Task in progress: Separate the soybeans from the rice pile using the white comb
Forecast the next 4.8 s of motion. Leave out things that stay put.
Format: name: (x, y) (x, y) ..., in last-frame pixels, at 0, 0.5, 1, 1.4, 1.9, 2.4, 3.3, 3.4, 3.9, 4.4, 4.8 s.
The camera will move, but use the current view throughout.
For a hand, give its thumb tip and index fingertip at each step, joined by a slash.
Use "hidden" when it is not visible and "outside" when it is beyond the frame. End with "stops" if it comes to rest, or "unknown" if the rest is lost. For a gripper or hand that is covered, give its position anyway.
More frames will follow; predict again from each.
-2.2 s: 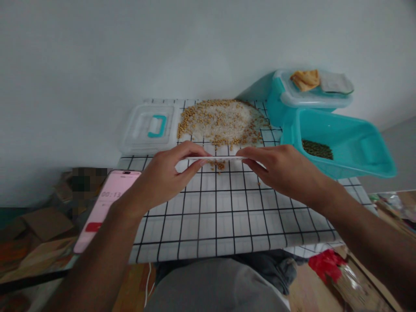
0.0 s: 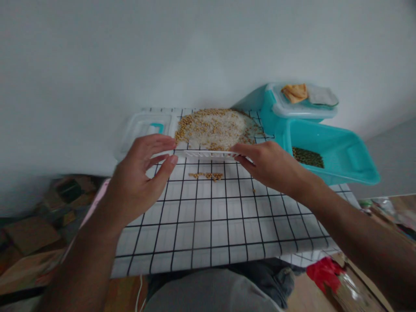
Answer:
white slotted plastic comb: (208, 156) (218, 138) (222, 166) (228, 176) (233, 194) (211, 182) (210, 179) (210, 179) (204, 177) (205, 163) (218, 146)
left hand: (180, 161)/(173, 140) (165, 205)/(166, 187) (169, 221)/(176, 208) (176, 218)/(182, 206) stops
right hand: (240, 157)/(231, 154) (239, 139)/(233, 139) (253, 163)/(240, 159) (262, 175)/(248, 167) (241, 214)/(237, 210) (214, 201)/(212, 199) (215, 197)/(213, 196) (214, 197)/(211, 195) (208, 198)/(205, 194) (214, 182)/(213, 182) (229, 165)/(229, 162)

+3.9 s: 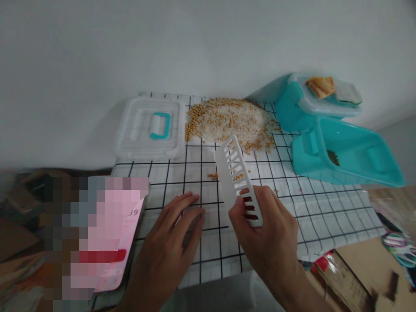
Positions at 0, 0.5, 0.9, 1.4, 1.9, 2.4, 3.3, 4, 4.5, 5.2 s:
white slotted plastic comb: (237, 180) (237, 164) (255, 145) (283, 167) (260, 171) (270, 187) (267, 190) (256, 180) (254, 158) (218, 148)
small cluster of soybeans: (224, 177) (230, 177) (230, 177) (230, 177) (230, 177) (231, 179) (234, 192) (236, 195) stops
right hand: (243, 204)/(242, 200) (249, 186)/(248, 186) (270, 167)/(271, 164) (307, 185)/(304, 178) (293, 185)/(284, 178) (308, 202)/(295, 193) (303, 202)/(291, 194) (291, 196)/(278, 187) (286, 177)/(274, 167) (252, 161)/(237, 154)

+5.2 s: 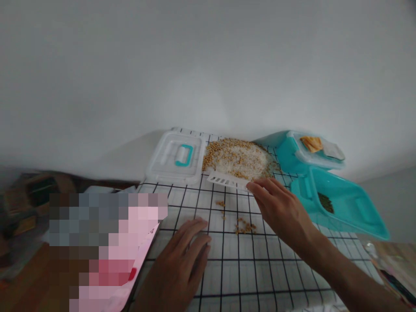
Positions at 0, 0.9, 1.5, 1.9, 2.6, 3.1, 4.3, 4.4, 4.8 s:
white slotted plastic comb: (231, 182) (235, 207) (255, 243) (231, 273) (246, 231) (261, 198) (235, 230) (236, 229) (255, 234)
left hand: (204, 251)/(211, 240) (204, 252)/(212, 241) (204, 251)/(212, 238) (188, 250)/(190, 244) (209, 244)/(210, 232) (242, 200)/(249, 156) (242, 214)/(250, 214) (243, 214)/(251, 214) (265, 221)/(271, 218)
right hand: (258, 197)/(247, 189) (266, 224)/(253, 215) (298, 288)/(280, 263) (253, 304)/(240, 294) (259, 253)/(256, 254) (275, 215)/(272, 218) (216, 252)/(231, 237) (218, 253)/(232, 238) (242, 256)/(253, 241)

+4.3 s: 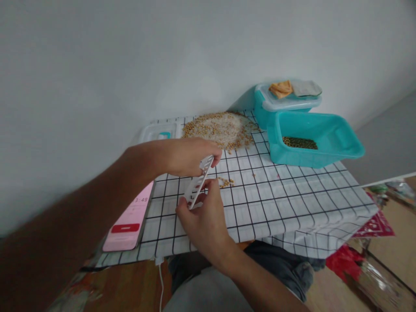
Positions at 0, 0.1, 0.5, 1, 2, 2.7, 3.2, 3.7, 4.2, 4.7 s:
white slotted plastic comb: (199, 183) (200, 183) (219, 184) (230, 183) (242, 155) (234, 176) (232, 183) (236, 182) (239, 181) (257, 160)
left hand: (201, 169)/(211, 169) (203, 169)/(213, 169) (225, 171)/(235, 168) (237, 169)/(247, 167) (231, 149)/(237, 150) (216, 173)/(224, 172) (213, 181)/(221, 180) (217, 186)/(224, 180) (220, 188)/(225, 183) (233, 152)/(242, 148)
right hand: (185, 202)/(197, 190) (188, 202)/(199, 190) (210, 201)/(218, 189) (226, 197)/(234, 189) (264, 165)/(256, 157) (255, 187)/(240, 175) (255, 193)/(238, 181) (257, 189)/(243, 179) (261, 185)/(247, 176) (274, 170)/(267, 164)

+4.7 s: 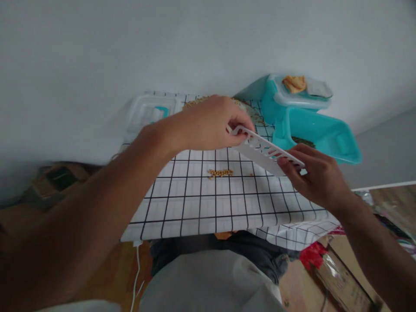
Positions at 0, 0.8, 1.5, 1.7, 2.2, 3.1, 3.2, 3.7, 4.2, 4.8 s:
white slotted plastic comb: (265, 152) (258, 169) (229, 168) (228, 169) (242, 123) (208, 117) (206, 113) (242, 104) (229, 112) (226, 118)
left hand: (243, 139)/(252, 137) (254, 147)/(263, 158) (225, 144)/(237, 155) (221, 144)/(234, 155) (223, 96)/(238, 97) (200, 89)/(210, 93) (198, 86)/(207, 89) (218, 84)/(228, 70) (213, 102)/(218, 105) (212, 108)/(217, 110)
right hand: (280, 165)/(273, 158) (256, 191)/(260, 157) (228, 190)/(230, 155) (228, 191)/(227, 157) (252, 137)/(244, 119) (215, 117)/(215, 123) (214, 111)/(214, 118) (257, 107)/(255, 114) (247, 113)/(248, 117) (245, 118)/(245, 123)

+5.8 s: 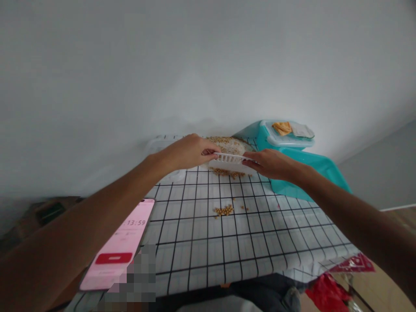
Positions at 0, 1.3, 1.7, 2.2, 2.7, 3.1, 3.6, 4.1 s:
white slotted plastic comb: (229, 162) (227, 175) (228, 174) (228, 173) (230, 169) (231, 158) (232, 150) (232, 155)
left hand: (218, 156)/(221, 156) (210, 181)/(214, 181) (208, 179)/(212, 179) (209, 175)/(210, 177) (210, 172)/(210, 174) (215, 155)/(216, 155) (219, 145)/(218, 143) (219, 149)/(218, 146)
right hand: (245, 163)/(246, 163) (250, 183)/(239, 175) (247, 190)/(239, 180) (251, 184)/(240, 175) (255, 183)/(243, 172) (253, 165)/(245, 160) (249, 150)/(250, 155) (250, 154)/(253, 159)

